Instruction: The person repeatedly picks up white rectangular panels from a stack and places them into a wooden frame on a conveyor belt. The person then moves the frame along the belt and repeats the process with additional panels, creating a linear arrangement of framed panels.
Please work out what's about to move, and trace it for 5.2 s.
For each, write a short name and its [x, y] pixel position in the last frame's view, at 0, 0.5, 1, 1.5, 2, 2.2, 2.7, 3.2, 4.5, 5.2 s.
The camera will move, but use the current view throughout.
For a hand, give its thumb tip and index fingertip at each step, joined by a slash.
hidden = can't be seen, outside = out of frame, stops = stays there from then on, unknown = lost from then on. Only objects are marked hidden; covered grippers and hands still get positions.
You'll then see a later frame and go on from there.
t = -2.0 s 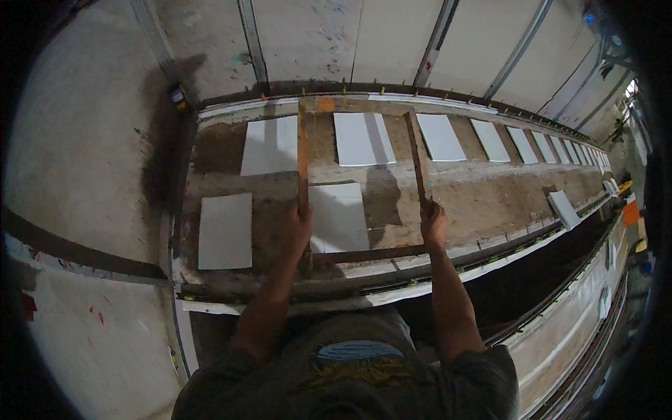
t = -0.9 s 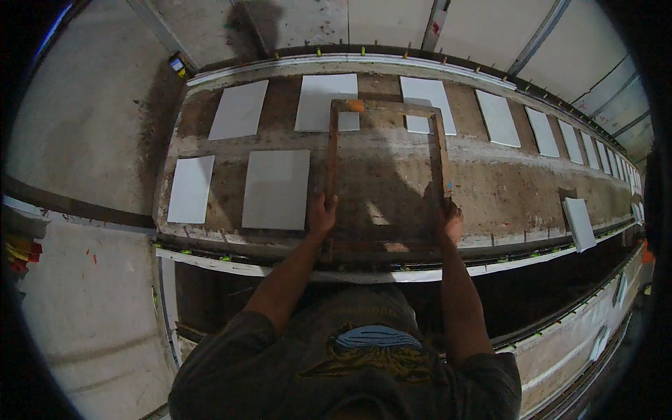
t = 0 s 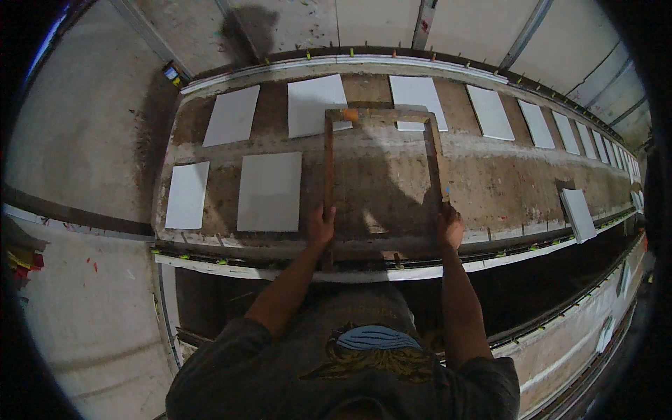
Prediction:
stack of white panels: [579, 214] [579, 214] [579, 214] [579, 214] [579, 214] [579, 214] [575, 215] [558, 154] [470, 118] [281, 168]
white rectangular panel: hidden hidden hidden hidden hidden hidden hidden hidden [474, 128] [385, 176]
left hand: [334, 208]/[328, 207] [334, 210]/[324, 209] [336, 204]/[320, 195] [338, 202]/[323, 188] [501, 210]/[498, 193] [527, 225]/[524, 210] [532, 226]/[528, 217] [522, 195]/[513, 187] [438, 132]/[439, 129] [259, 202]/[265, 192]
right hand: [440, 214]/[447, 205] [439, 216]/[448, 206] [441, 217]/[447, 212] [440, 222]/[444, 215] [520, 204]/[521, 207] [556, 218]/[551, 222] [568, 223]/[565, 228] [555, 172]/[555, 174] [509, 146]/[503, 142] [419, 156]/[419, 149]

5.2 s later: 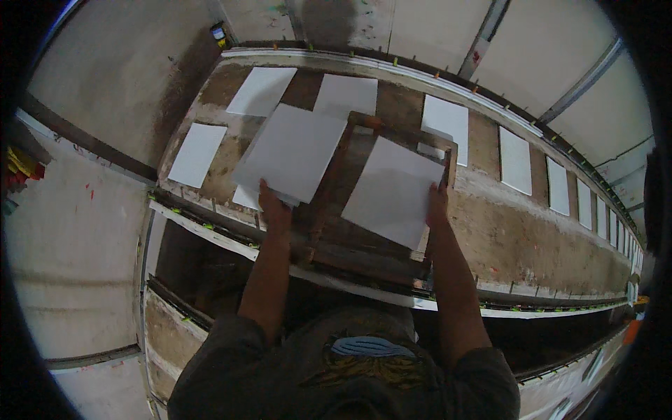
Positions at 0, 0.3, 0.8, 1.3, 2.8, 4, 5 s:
wooden frame: [386, 202] [386, 202] [386, 202] [386, 202] [386, 202] [389, 195] [475, 218]
stack of white panels: [291, 153] [268, 161] [313, 161] [318, 166] [325, 169] [348, 170] [466, 201]
white rectangular panel: [393, 192] [384, 200] [387, 205] stops
left hand: [261, 180]/[271, 172] [244, 187]/[252, 180] [274, 187]/[285, 180] [281, 192]/[291, 185] [286, 195]/[297, 186] [295, 179]/[308, 175] [415, 203]/[421, 200]
right hand: [432, 183]/[435, 176] [421, 187]/[425, 179] [419, 198]/[424, 190] [418, 193]/[428, 183] [356, 203]/[371, 178] [441, 235]/[456, 218] [514, 249]/[521, 238]

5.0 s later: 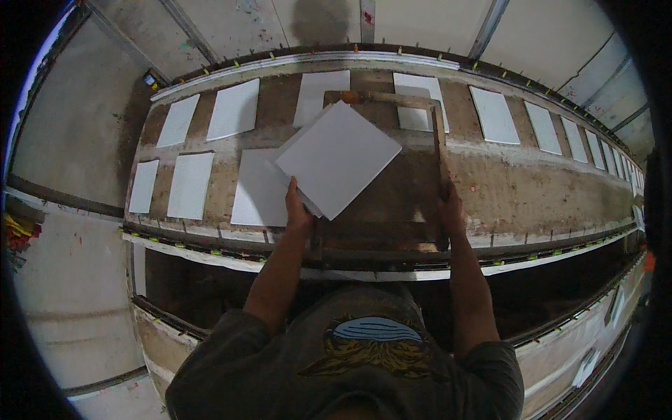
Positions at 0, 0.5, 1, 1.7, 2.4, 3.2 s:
stack of white panels: [336, 160] [334, 168] [338, 176] [340, 175] [288, 172] [300, 172]
white rectangular panel: hidden hidden hidden hidden [388, 175] [377, 190]
left hand: [293, 177]/[307, 173] [291, 187]/[301, 182] [296, 192]/[305, 188] [299, 193]/[309, 188] [272, 203]/[283, 193] [278, 199]/[290, 189]
right hand: [436, 196]/[446, 182] [433, 206]/[445, 184] [436, 208]/[448, 191] [429, 200]/[444, 185] [420, 168]/[424, 163] [408, 176]/[415, 170]

